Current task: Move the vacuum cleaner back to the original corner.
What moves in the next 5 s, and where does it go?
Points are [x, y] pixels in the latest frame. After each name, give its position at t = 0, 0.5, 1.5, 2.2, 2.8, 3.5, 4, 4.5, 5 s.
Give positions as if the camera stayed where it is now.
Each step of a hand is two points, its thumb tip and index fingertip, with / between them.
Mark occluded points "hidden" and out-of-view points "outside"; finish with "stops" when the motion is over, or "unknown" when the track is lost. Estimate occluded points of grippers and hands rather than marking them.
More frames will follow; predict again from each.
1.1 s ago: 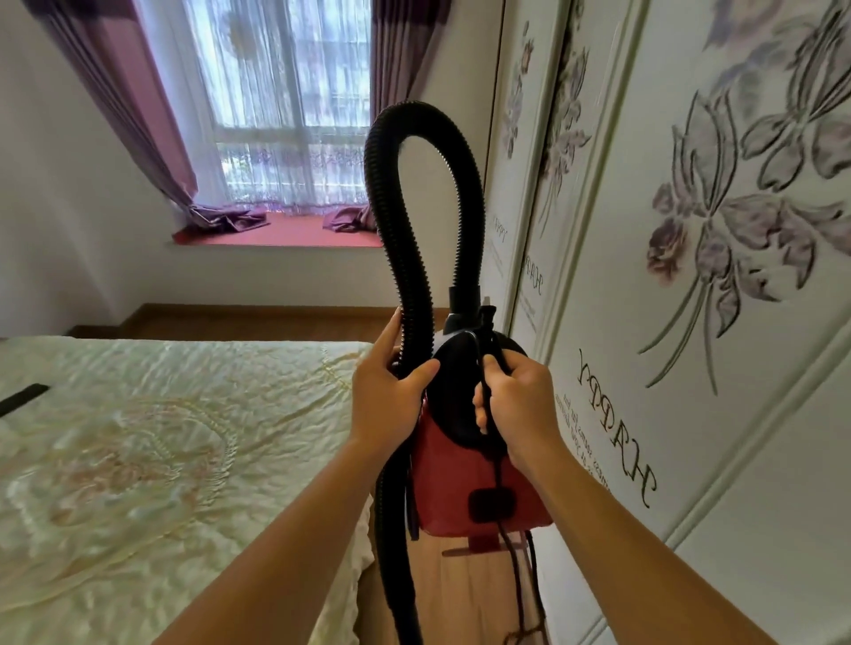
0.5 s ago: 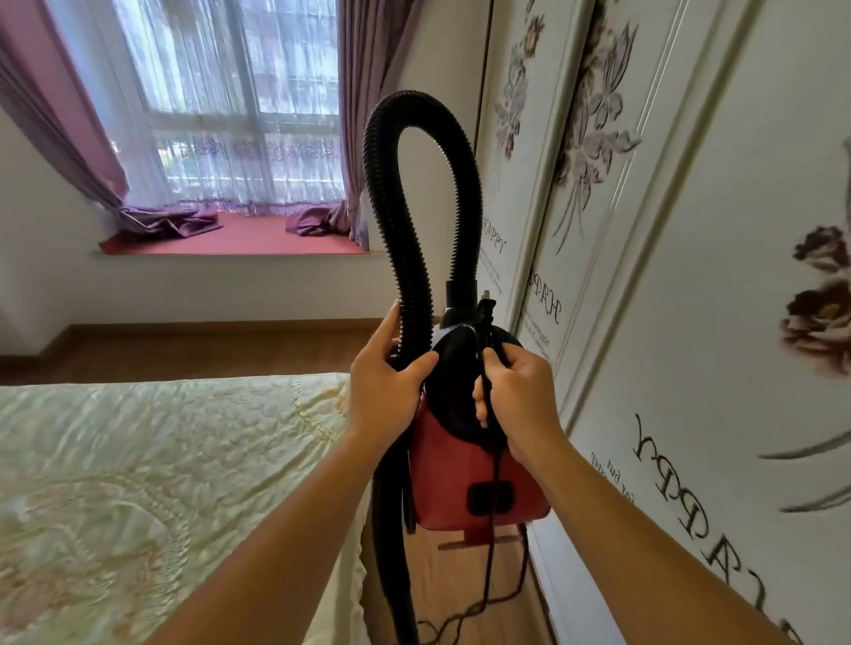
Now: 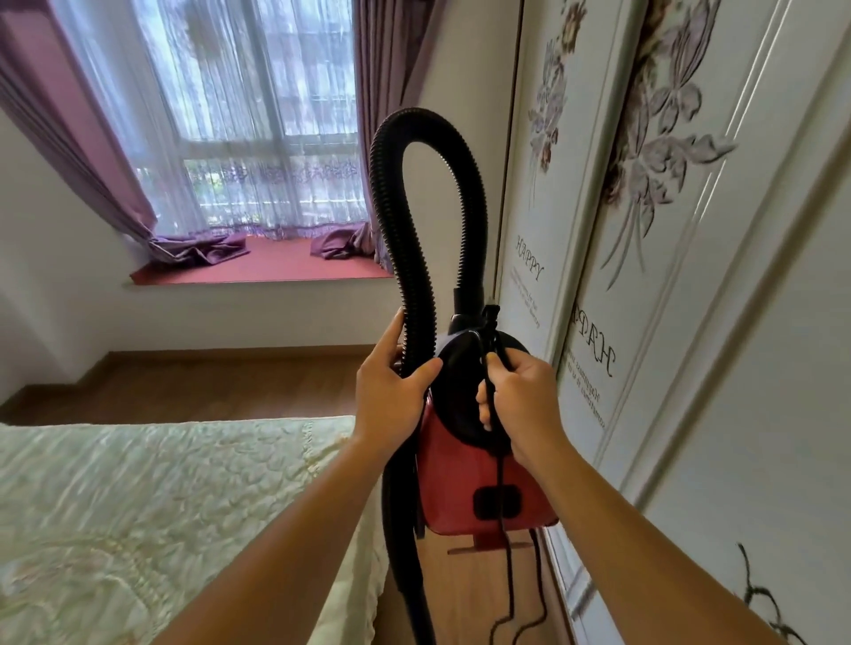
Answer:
red and black vacuum cleaner with hose: [479, 431] [470, 323] [446, 253] [454, 232] [442, 236] [458, 262] [465, 296] [466, 326] [467, 346]
left hand: [437, 360]/[414, 302] [437, 281]/[416, 243] [429, 230]/[420, 207] [437, 216]/[426, 198] [430, 224]/[422, 210] [446, 254]/[439, 244] [452, 290]/[446, 281] [453, 321]/[447, 314] [453, 340]/[448, 332]
right hand: [489, 354]/[474, 369] [474, 272]/[463, 285] [453, 226]/[444, 230] [458, 211]/[452, 214] [448, 222]/[443, 226] [463, 255]/[458, 256] [471, 291]/[467, 292] [471, 322]/[467, 322] [471, 340]/[468, 341]

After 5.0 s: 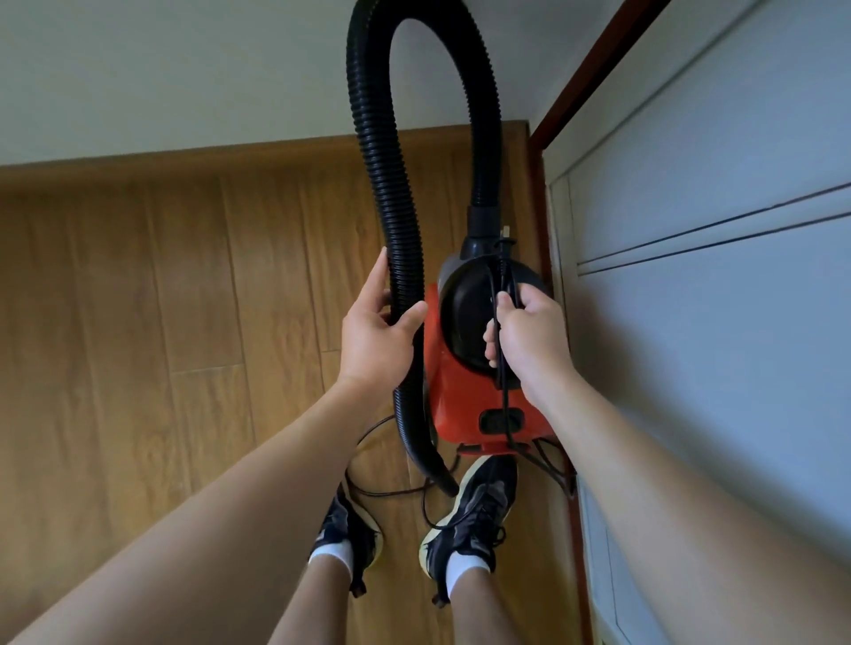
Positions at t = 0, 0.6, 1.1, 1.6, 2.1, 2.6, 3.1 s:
red and black vacuum cleaner with hose: [484, 354] [475, 348] [478, 343] [480, 345] [482, 348] [486, 364] [473, 375]
left hand: [418, 305]/[386, 243] [426, 306]/[398, 255] [428, 315]/[403, 268] [425, 323]/[403, 276] [418, 331]/[397, 281] [413, 352]/[389, 297] [392, 368]/[370, 311]
right hand: [505, 294]/[487, 296] [491, 298]/[479, 295] [490, 309]/[476, 305] [496, 312]/[487, 304] [496, 324]/[511, 294] [486, 337]/[490, 298] [453, 354]/[459, 314]

